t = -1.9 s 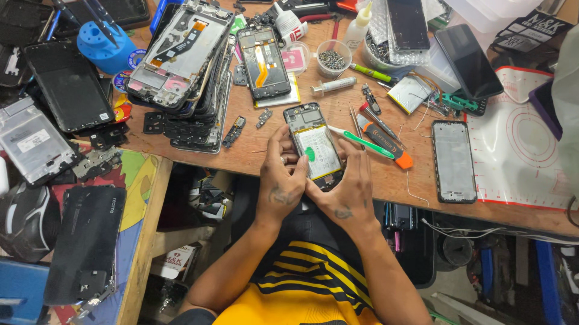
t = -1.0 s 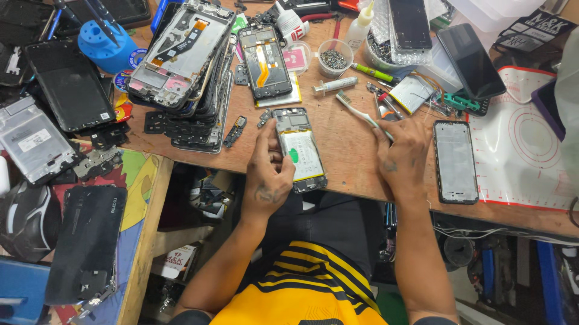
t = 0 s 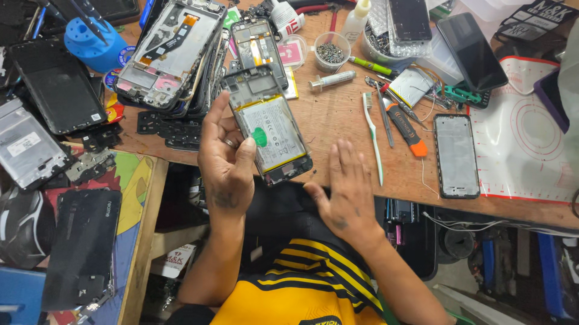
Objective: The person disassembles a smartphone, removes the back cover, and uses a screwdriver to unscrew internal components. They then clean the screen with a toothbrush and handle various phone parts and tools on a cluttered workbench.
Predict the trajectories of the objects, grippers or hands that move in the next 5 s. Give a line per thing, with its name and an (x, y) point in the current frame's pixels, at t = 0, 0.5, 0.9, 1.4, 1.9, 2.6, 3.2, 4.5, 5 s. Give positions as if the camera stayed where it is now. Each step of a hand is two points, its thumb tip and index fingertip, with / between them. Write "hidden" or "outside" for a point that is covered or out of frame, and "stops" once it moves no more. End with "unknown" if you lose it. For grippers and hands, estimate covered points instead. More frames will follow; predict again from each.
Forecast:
opened smartphone chassis: (267, 125) (261, 119) (256, 117) (264, 120) (271, 122) (319, 147) (320, 138) (336, 143) (334, 143)
silver battery with green sticker: (271, 134) (264, 127) (261, 126) (268, 128) (274, 130) (318, 154) (319, 145) (324, 145) (325, 145)
green and white toothbrush: (373, 137) (373, 137) (373, 137) (384, 140) stops
precision screwdriver with red cap: (402, 106) (402, 106) (402, 106) (402, 106) (402, 106) (394, 99) (398, 84) (326, 134) (313, 130)
left hand: (249, 142)/(225, 95) (241, 139)/(212, 86) (238, 139)/(207, 86) (244, 140)/(218, 88) (251, 140)/(227, 87) (303, 148)/(309, 110) (335, 164)/(307, 107) (309, 169)/(299, 114) (311, 170)/(298, 112)
right hand: (313, 181)/(337, 144) (302, 182)/(330, 148) (291, 183)/(295, 162) (311, 149)/(344, 112) (307, 149)/(338, 112) (397, 106)/(401, 99) (398, 85)/(409, 83) (319, 139)/(333, 114) (301, 143)/(316, 111)

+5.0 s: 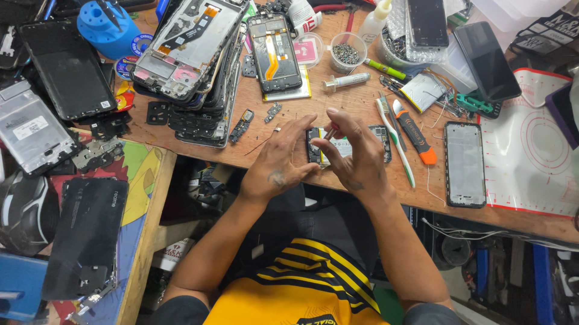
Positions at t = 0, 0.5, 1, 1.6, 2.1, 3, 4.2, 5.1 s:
precision screwdriver with red cap: (331, 132) (329, 134) (330, 133) (332, 133) (336, 136) (356, 128) (373, 119) (323, 114)
left hand: (323, 171)/(312, 112) (328, 173)/(313, 113) (323, 173)/(312, 112) (319, 172)/(310, 112) (317, 170)/(309, 118) (321, 154)/(318, 135) (310, 140)/(314, 107) (324, 173)/(301, 110)
right hand: (315, 143)/(333, 112) (324, 145)/(329, 116) (326, 141)/(330, 115) (329, 144)/(336, 114) (330, 143)/(339, 117) (346, 136)/(367, 107) (361, 126)/(391, 102) (317, 117)/(333, 93)

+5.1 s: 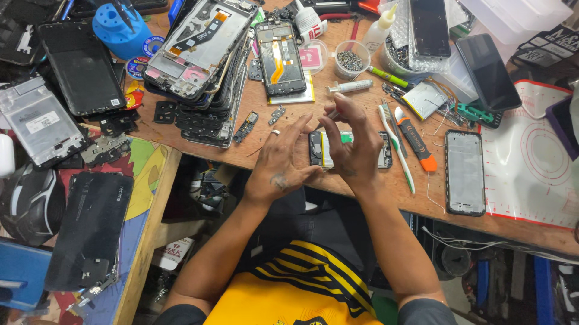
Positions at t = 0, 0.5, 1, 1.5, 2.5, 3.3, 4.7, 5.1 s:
precision screwdriver with red cap: (329, 116) (315, 120) (324, 122) (323, 123) (332, 120) (327, 126) (375, 112) (399, 111)
left hand: (328, 174)/(307, 112) (330, 172)/(302, 111) (325, 175)/(305, 114) (313, 145)/(313, 122) (311, 141)/(311, 129) (313, 138)/(311, 129) (323, 120)/(322, 116) (361, 55)/(365, 53)
right hand: (324, 119)/(339, 96) (312, 129)/(320, 102) (321, 127)/(330, 103) (316, 128)/(329, 105) (330, 123)/(351, 95) (319, 128)/(332, 108) (368, 115)/(407, 95) (398, 112)/(445, 98)

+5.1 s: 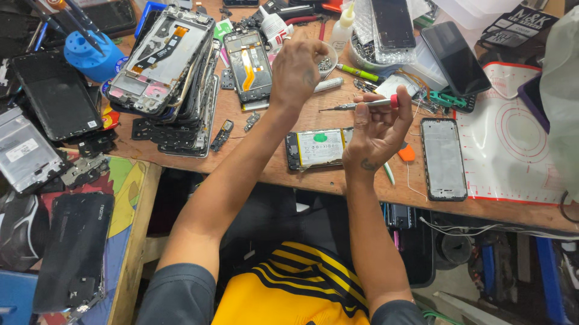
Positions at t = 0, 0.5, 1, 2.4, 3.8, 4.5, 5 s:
silver battery with green sticker: (319, 147) (319, 147) (304, 147) (301, 148) (303, 145) (302, 143) (301, 148)
precision screwdriver with red cap: (362, 105) (314, 117) (289, 125) (282, 126) (285, 124) (285, 123) (305, 116)
left hand: (323, 53)/(326, 50) (291, 154)/(288, 116) (298, 176)/(283, 122) (296, 172)/(284, 124) (294, 171)/(281, 124) (296, 172)/(280, 124) (289, 160)/(282, 126)
right hand: (360, 106)/(403, 87) (309, 126)/(335, 99) (291, 135)/(302, 110) (285, 138)/(290, 112) (286, 138)/(300, 106) (285, 138)/(301, 103) (304, 125)/(328, 93)

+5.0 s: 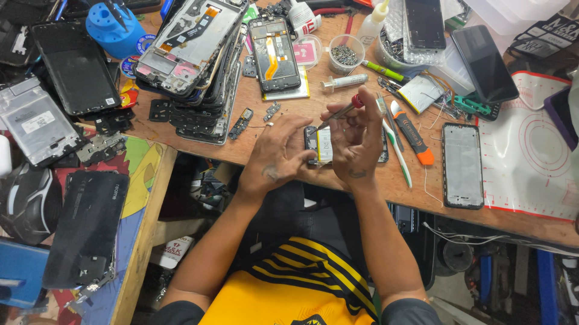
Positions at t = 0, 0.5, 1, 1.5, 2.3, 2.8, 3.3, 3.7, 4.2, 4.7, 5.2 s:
opened smartphone chassis: (344, 144) (349, 146) (349, 146) (348, 148) (316, 108) (326, 110) (324, 116) (323, 129) stops
silver battery with green sticker: (326, 144) (341, 144) (341, 144) (344, 147) (310, 115) (326, 119) (325, 126) (325, 139) stops
precision screwdriver with red cap: (341, 112) (385, 107) (392, 108) (401, 111) (382, 112) (367, 116) (382, 110) stops
left hand: (315, 156)/(310, 121) (321, 100)/(316, 99) (338, 50)/(348, 41) (348, 179)/(335, 127) (331, 138)/(301, 112) (319, 113)/(320, 112) (314, 127)/(326, 108) (295, 112)/(330, 109) (298, 107)/(338, 113) (299, 104)/(337, 111) (300, 104)/(344, 111)
right hand: (333, 121)/(362, 90) (368, 112)/(411, 93) (381, 108)/(413, 93) (402, 111)/(425, 109) (382, 116)/(400, 112) (370, 125)/(379, 121) (336, 147)/(347, 133) (344, 117)/(349, 120) (334, 124)/(339, 103) (335, 120)/(347, 104) (325, 148)/(341, 107)

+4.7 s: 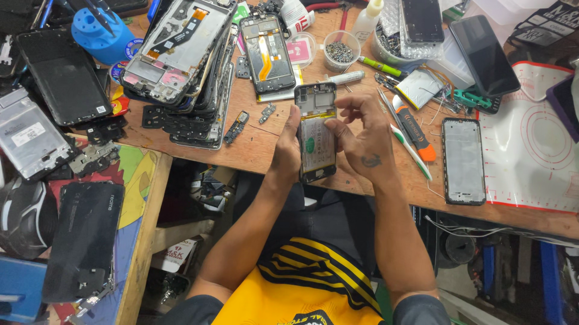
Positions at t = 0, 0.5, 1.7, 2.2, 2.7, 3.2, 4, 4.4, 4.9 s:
opened smartphone chassis: (317, 132) (319, 133) (319, 132) (319, 133) (318, 132) (315, 132) (303, 132) (285, 133) (291, 136)
silver battery with green sticker: (318, 142) (321, 142) (322, 142) (324, 143) (326, 136) (330, 133) (356, 185) (283, 186) (205, 187)
left hand: (291, 108)/(330, 113) (293, 107)/(337, 113) (294, 108)/(336, 114) (291, 111)/(329, 102) (297, 114)/(338, 130) (296, 115)/(333, 113) (269, 106)/(319, 97) (254, 108)/(301, 110) (266, 114)/(301, 117)
right hand: (329, 123)/(340, 106) (319, 151)/(335, 109) (310, 149)/(342, 101) (316, 150)/(326, 121) (322, 147)/(329, 102) (337, 138)/(336, 104) (365, 187)/(364, 160) (253, 205)/(246, 195) (232, 190)/(231, 182)

